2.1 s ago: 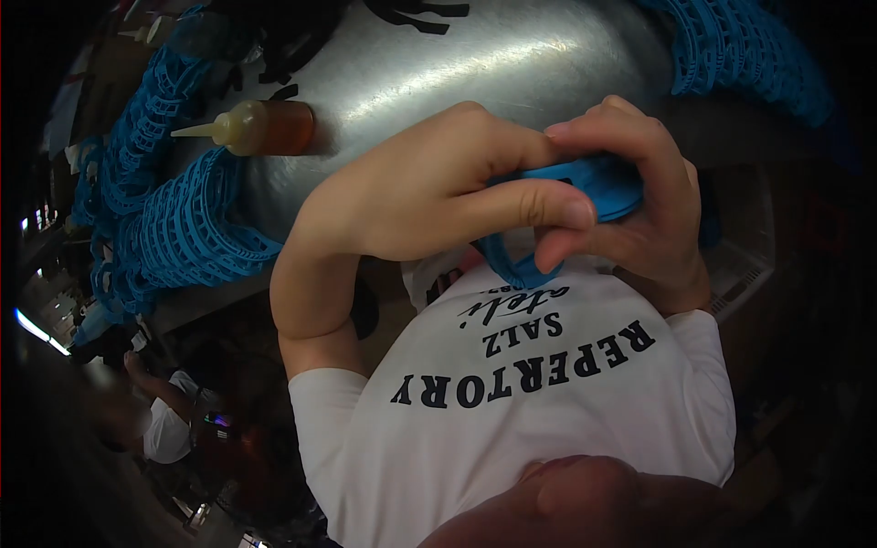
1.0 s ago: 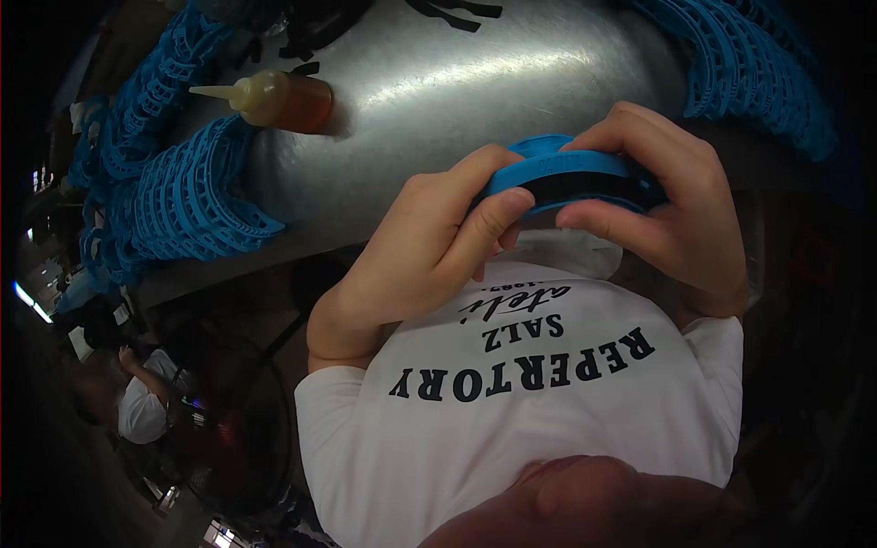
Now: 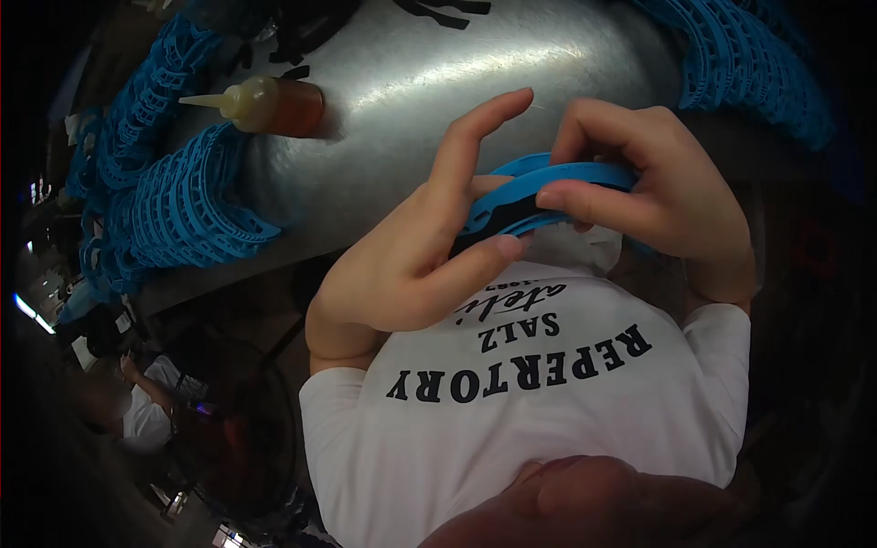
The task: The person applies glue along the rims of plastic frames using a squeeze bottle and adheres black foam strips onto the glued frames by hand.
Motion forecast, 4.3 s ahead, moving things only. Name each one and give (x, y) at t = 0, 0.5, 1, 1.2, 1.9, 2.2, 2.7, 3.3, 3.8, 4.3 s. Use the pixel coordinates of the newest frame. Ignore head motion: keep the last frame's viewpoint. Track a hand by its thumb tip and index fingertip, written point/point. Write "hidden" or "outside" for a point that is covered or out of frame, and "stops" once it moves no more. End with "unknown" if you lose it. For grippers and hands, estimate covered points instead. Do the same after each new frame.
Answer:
blue plastic goggle frame: (541, 189) (556, 189) (533, 187) (536, 190) (532, 193) (529, 194) (528, 183) (509, 170) (395, 169) (398, 168)
left hand: (515, 242)/(508, 100) (470, 207)/(443, 99) (461, 211)/(428, 106) (452, 213)/(428, 105) (461, 228)/(431, 109) (462, 240)/(430, 112) (467, 251)/(481, 101) (487, 202)/(479, 145) (370, 195)/(370, 168) (374, 193)/(378, 171)
right hand: (567, 195)/(571, 181) (673, 214)/(617, 164) (613, 220)/(593, 172) (625, 229)/(595, 181) (611, 228)/(582, 184) (612, 221)/(576, 182) (654, 208)/(606, 128) (601, 134)/(564, 108) outside outside

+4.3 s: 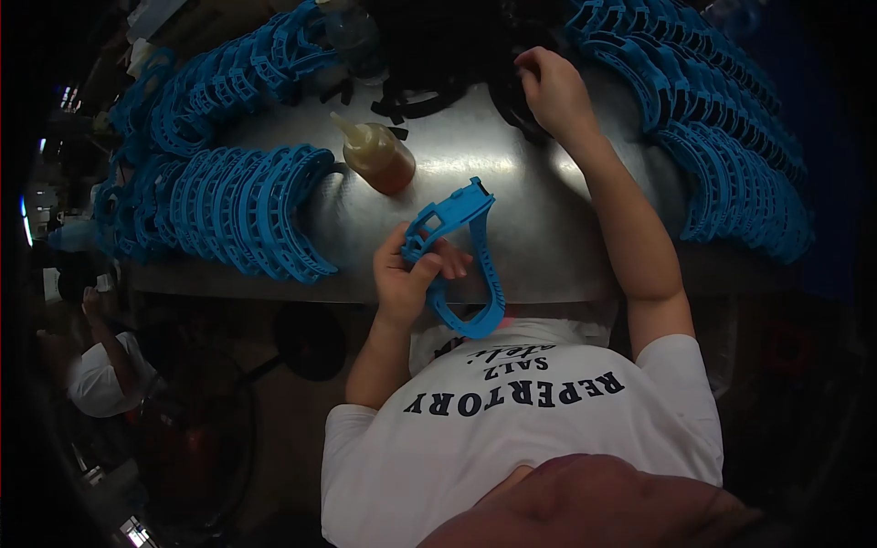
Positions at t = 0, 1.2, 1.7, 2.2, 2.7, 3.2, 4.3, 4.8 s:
blue plastic goggle frame: (459, 244) (498, 224) (512, 228) (561, 241) (566, 252) (573, 259) (570, 282) (578, 297)
short black foam strip: hidden (617, 133) (599, 155) (578, 274) (590, 274) (593, 261) (578, 284) (592, 273)
long curved black foam strip: hidden (553, 130) (561, 189) (558, 161) stops
left hand: (435, 259)/(439, 241) (512, 219)/(504, 204) (536, 227)/(524, 199) (567, 303)/(581, 252) (575, 308)/(580, 274) (570, 285)/(583, 268) (561, 298)/(566, 286) (575, 303)/(571, 302)
right hand: (523, 71)/(528, 66) (625, 140)/(620, 114) (615, 173)/(613, 148) (597, 275)/(605, 256) (598, 281)/(634, 248) (610, 258)/(650, 218) (588, 320)/(613, 239) (550, 355)/(595, 263)

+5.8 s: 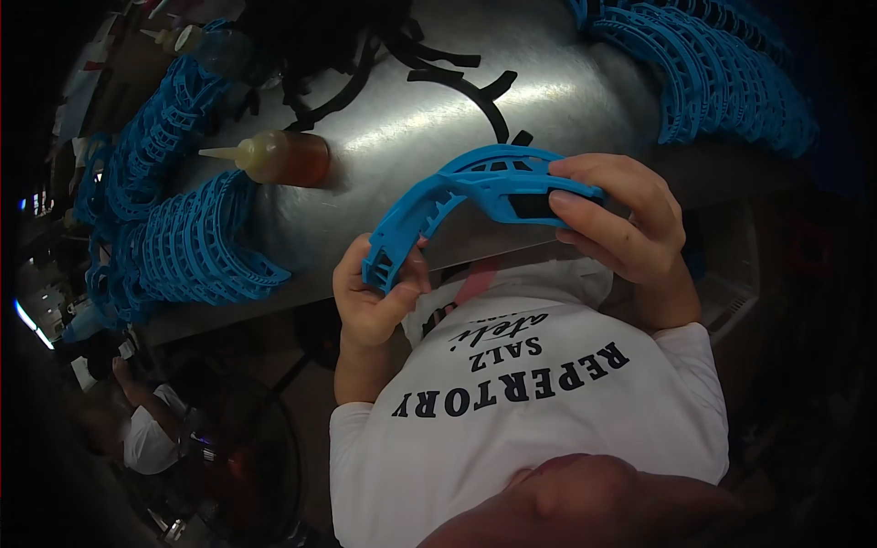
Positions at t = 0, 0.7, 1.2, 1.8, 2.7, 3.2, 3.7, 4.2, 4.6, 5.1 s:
blue plastic goggle frame: (473, 189) (450, 182) (423, 180) (418, 175) (495, 158) (524, 181) (527, 177) (537, 179) (559, 188) (557, 185)
short black foam strip: (536, 207) (519, 213) (489, 173) (487, 163) (575, 124) (591, 136) (608, 151) (625, 167) (661, 211) (655, 227)
short black foam strip: (499, 85) (499, 85) (500, 86) (497, 83) (508, 249) (513, 243) (520, 235) (509, 225) (503, 236) (481, 242)
left hand: (414, 295)/(404, 246) (419, 289)/(400, 256) (393, 271)/(379, 238) (393, 261)/(382, 232) (516, 266)/(490, 196) (532, 285)/(522, 202) (524, 264)/(523, 205) (483, 255)/(518, 214) (500, 242)/(521, 232) (514, 248)/(520, 227)
right hand: (553, 233)/(559, 204) (542, 230)/(523, 184) (511, 83)/(502, 68) (518, 89)/(515, 81) (526, 249)/(518, 216) (524, 235)/(536, 216) (525, 228)/(541, 213) (597, 146)/(629, 107) (609, 213)/(640, 155) (600, 216)/(635, 168)

